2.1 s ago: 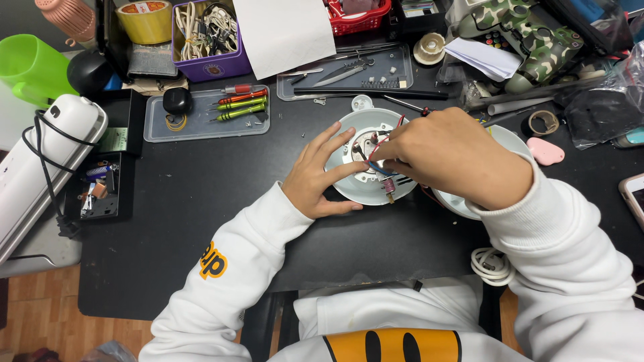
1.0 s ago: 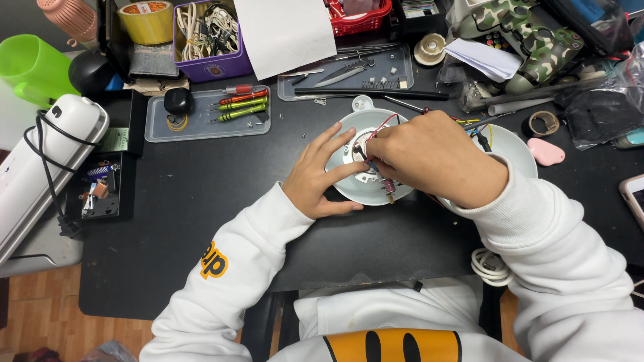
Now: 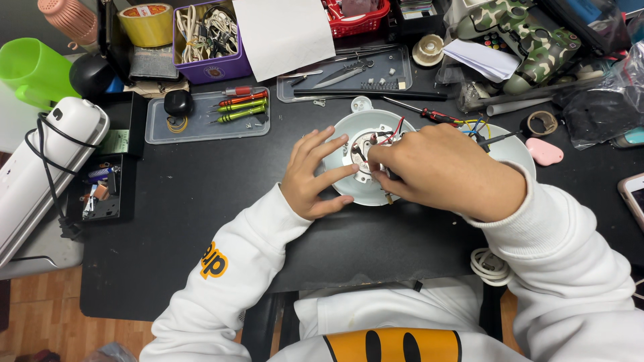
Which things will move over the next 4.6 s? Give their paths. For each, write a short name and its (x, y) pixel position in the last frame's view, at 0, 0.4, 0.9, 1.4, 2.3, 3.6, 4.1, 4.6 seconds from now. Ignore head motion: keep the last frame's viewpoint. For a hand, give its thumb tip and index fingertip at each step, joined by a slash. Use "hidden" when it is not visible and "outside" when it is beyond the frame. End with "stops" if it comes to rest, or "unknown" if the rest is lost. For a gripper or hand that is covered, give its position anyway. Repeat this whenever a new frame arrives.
black screwdriver with green mark: (489, 142) (486, 154) (484, 158) (481, 160) (482, 157) (482, 155) (482, 155) (488, 148)
left hand: (353, 201)/(359, 169) (357, 194)/(356, 181) (361, 193)/(360, 186) (363, 189)/(360, 185) (317, 161)/(313, 164) (290, 139)/(291, 137) (293, 136)/(295, 135) (292, 134)/(306, 126)
right hand: (387, 175)/(392, 169) (382, 178)/(384, 175) (378, 179)/(378, 180) (376, 181)/(374, 179) (380, 179)/(380, 176) (381, 179)/(379, 174) (380, 178)/(378, 174) (388, 179)/(386, 171)

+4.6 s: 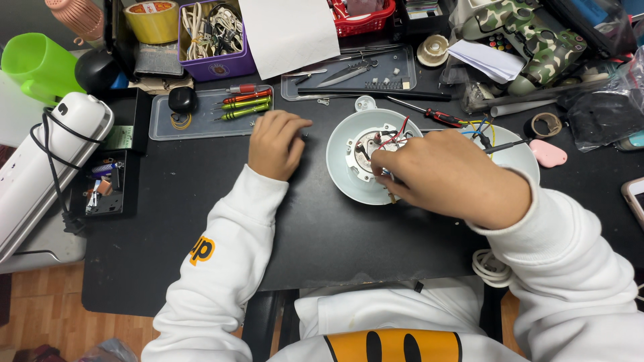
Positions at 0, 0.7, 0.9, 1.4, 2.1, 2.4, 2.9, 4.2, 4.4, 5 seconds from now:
black screwdriver with green mark: (493, 149) (499, 146) (495, 140) (462, 167) (538, 105) (526, 104) (475, 135) (396, 144) (395, 150) (395, 157)
small metal thermostat switch with wires: (390, 187) (392, 185) (394, 188) (432, 194) (447, 129) (460, 184) (460, 184) hidden hidden hidden
left hand: (295, 132)/(309, 125) (358, 201)/(368, 175) (358, 200)/(368, 176) (357, 195)/(365, 176) (355, 195)/(363, 176) (356, 195)/(364, 177) (352, 188)/(354, 161) (354, 193)/(357, 154) stops
right hand: (391, 178)/(389, 170) (401, 196)/(392, 174) (400, 193)/(394, 179) (447, 199)/(431, 187) (518, 119)/(494, 119) (510, 107)/(481, 113) (447, 155)/(444, 138) (375, 171)/(386, 136) (373, 181)/(385, 145) (375, 194)/(381, 155)

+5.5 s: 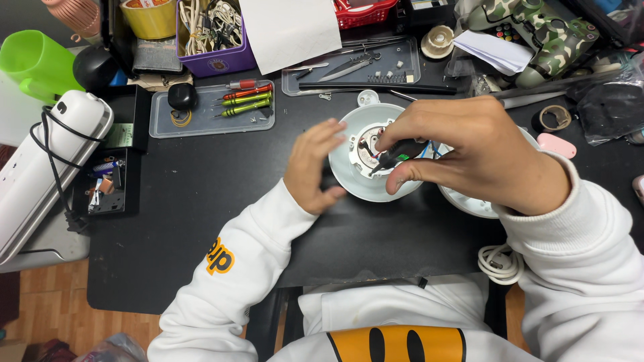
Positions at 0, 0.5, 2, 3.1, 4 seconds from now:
left hand: (343, 192)/(344, 139) (257, 142)/(265, 108) (263, 143)/(280, 116) (265, 145)/(303, 138) (271, 146)/(308, 144)
right hand: (383, 191)/(384, 150) (385, 190)/(385, 148) (393, 181)/(376, 131) (397, 183)/(378, 135) (400, 184)/(379, 135)

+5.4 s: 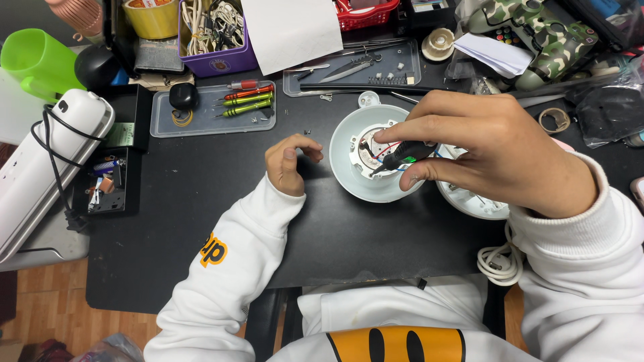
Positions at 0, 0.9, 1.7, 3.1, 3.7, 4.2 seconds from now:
round pale appliance housing with heating plate: (378, 154) (379, 154) (389, 173) (405, 201) stops
black screwdriver with green mark: (404, 155) (405, 156) (443, 130) stops
left hand: (289, 148)/(318, 150) (329, 153)/(329, 138) (345, 175)/(348, 145) (340, 154)/(352, 140) (333, 149)/(346, 143) (327, 148)/(342, 144)
right hand: (402, 185)/(383, 138) (401, 185)/(382, 137) (428, 165)/(437, 101) (426, 165)/(431, 105) stops

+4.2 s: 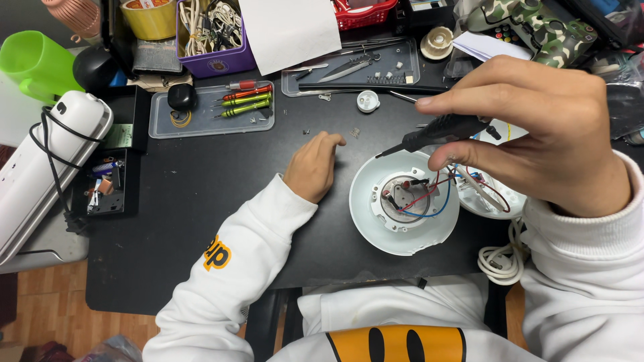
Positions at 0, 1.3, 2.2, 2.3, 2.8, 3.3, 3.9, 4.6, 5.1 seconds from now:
round pale appliance housing with heating plate: (404, 201) (404, 201) (388, 186) (387, 178) (380, 167) stops
black screwdriver with green mark: (443, 131) (439, 134) (438, 131) (438, 129) (404, 158) (398, 160) (392, 180) (386, 184) (383, 184)
left hand: (326, 149)/(341, 144) (325, 138)/(340, 147) (342, 168)/(352, 165) (342, 160)/(349, 163) (334, 150)/(340, 135) (345, 163)/(342, 137) stops
right hand: (423, 163)/(429, 104) (419, 166)/(422, 108) (415, 165)/(422, 101) (416, 160)/(426, 97) (389, 178)/(382, 141) (380, 179)/(373, 143) (384, 187)/(364, 167) (371, 200)/(355, 179) (374, 182)/(360, 173)

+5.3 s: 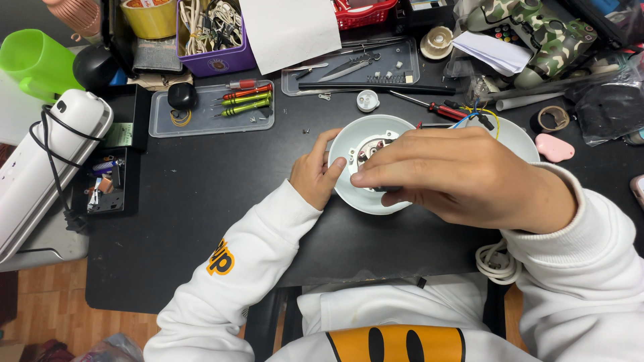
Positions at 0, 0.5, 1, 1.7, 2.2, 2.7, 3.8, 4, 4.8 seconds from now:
left hand: (345, 159)/(344, 135) (345, 158)/(344, 136) (345, 158)/(344, 136) (345, 158)/(343, 135) (345, 159)/(344, 135) (345, 158)/(344, 136) (330, 148)/(343, 138) (326, 148)/(343, 138) (215, 102)/(196, 74)
right hand: (388, 182)/(362, 181) (380, 204)/(361, 190) (390, 187)/(364, 174) (377, 193)/(362, 180) (384, 184)/(363, 167) (377, 194)/(357, 172) (387, 182)/(364, 175) stops

